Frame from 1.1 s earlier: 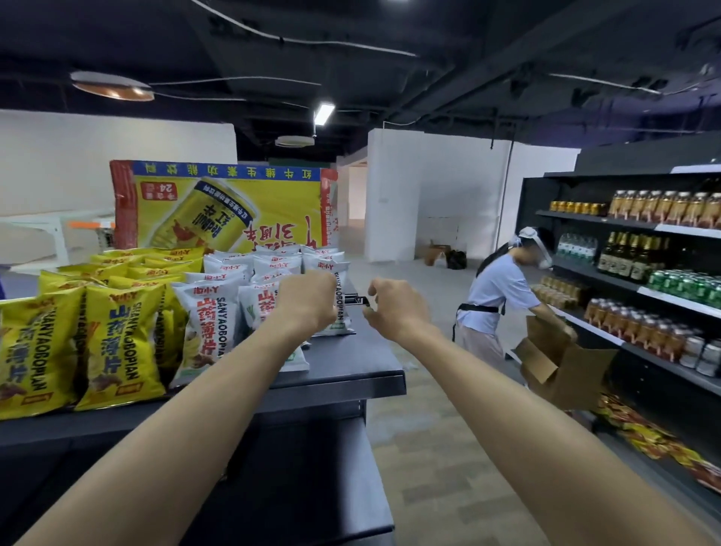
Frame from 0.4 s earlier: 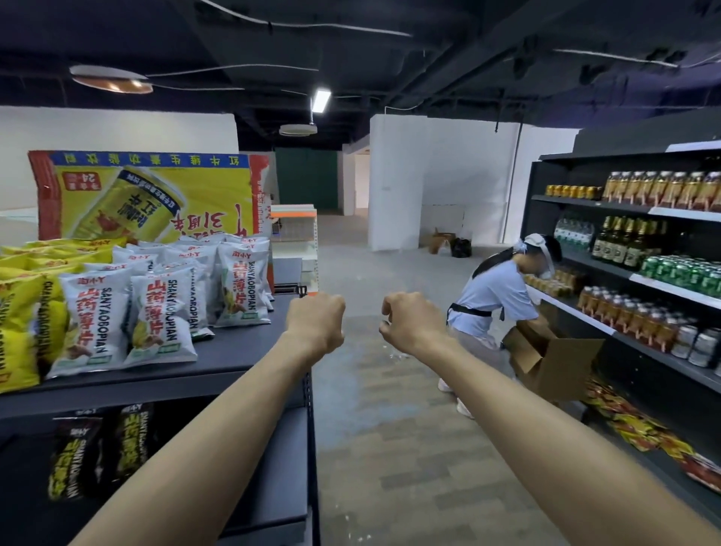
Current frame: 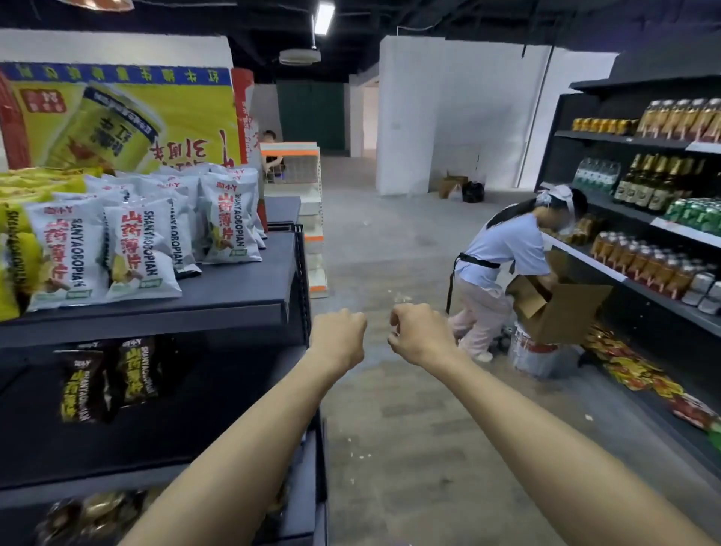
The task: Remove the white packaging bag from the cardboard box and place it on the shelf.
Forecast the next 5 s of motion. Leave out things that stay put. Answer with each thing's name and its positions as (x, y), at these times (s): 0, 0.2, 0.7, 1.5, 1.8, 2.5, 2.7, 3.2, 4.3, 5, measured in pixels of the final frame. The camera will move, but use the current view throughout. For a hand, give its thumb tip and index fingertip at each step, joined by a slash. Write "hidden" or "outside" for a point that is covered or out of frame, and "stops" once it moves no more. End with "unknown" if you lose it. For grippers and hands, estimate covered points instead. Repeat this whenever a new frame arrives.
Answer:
white snack bag: hidden outside outside outside outside outside outside outside (330, 470) (332, 440)
left hand: (350, 335)/(353, 331) (351, 418)/(350, 409) outside outside outside outside outside outside (285, 484)/(296, 471) (299, 438)/(297, 442)
right hand: (393, 331)/(393, 324) (387, 405)/(388, 398) outside outside outside outside outside outside (375, 461)/(362, 449) (344, 441)/(358, 440)

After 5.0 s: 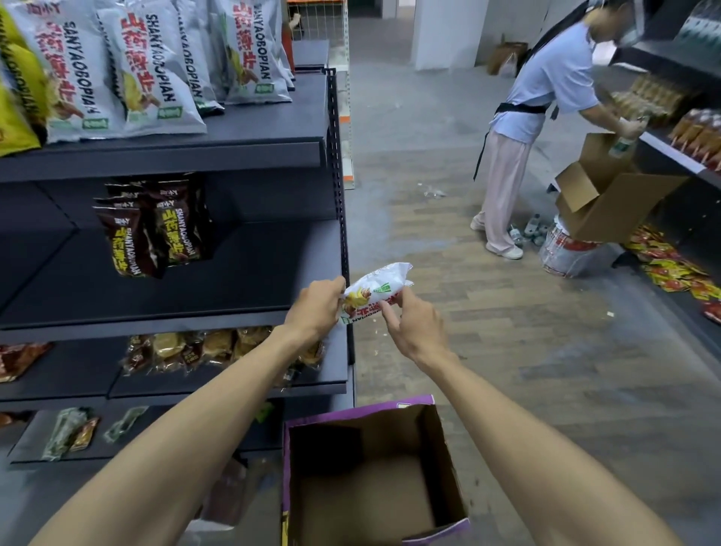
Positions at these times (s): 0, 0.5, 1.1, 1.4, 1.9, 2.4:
white snack bag: (373, 293) (375, 291) (399, 227) (414, 106) (266, 34) (230, 34)
left hand: (337, 296)/(335, 298) (351, 311)/(343, 305) (394, 278)/(361, 248) (354, 215)/(320, 200) (228, 94)/(195, 85) (162, 67)/(152, 62)
right hand: (382, 300)/(395, 301) (387, 291)/(398, 288) (407, 214)/(413, 183) (410, 81)/(422, 43) (246, 3)/outside (214, 0)/outside

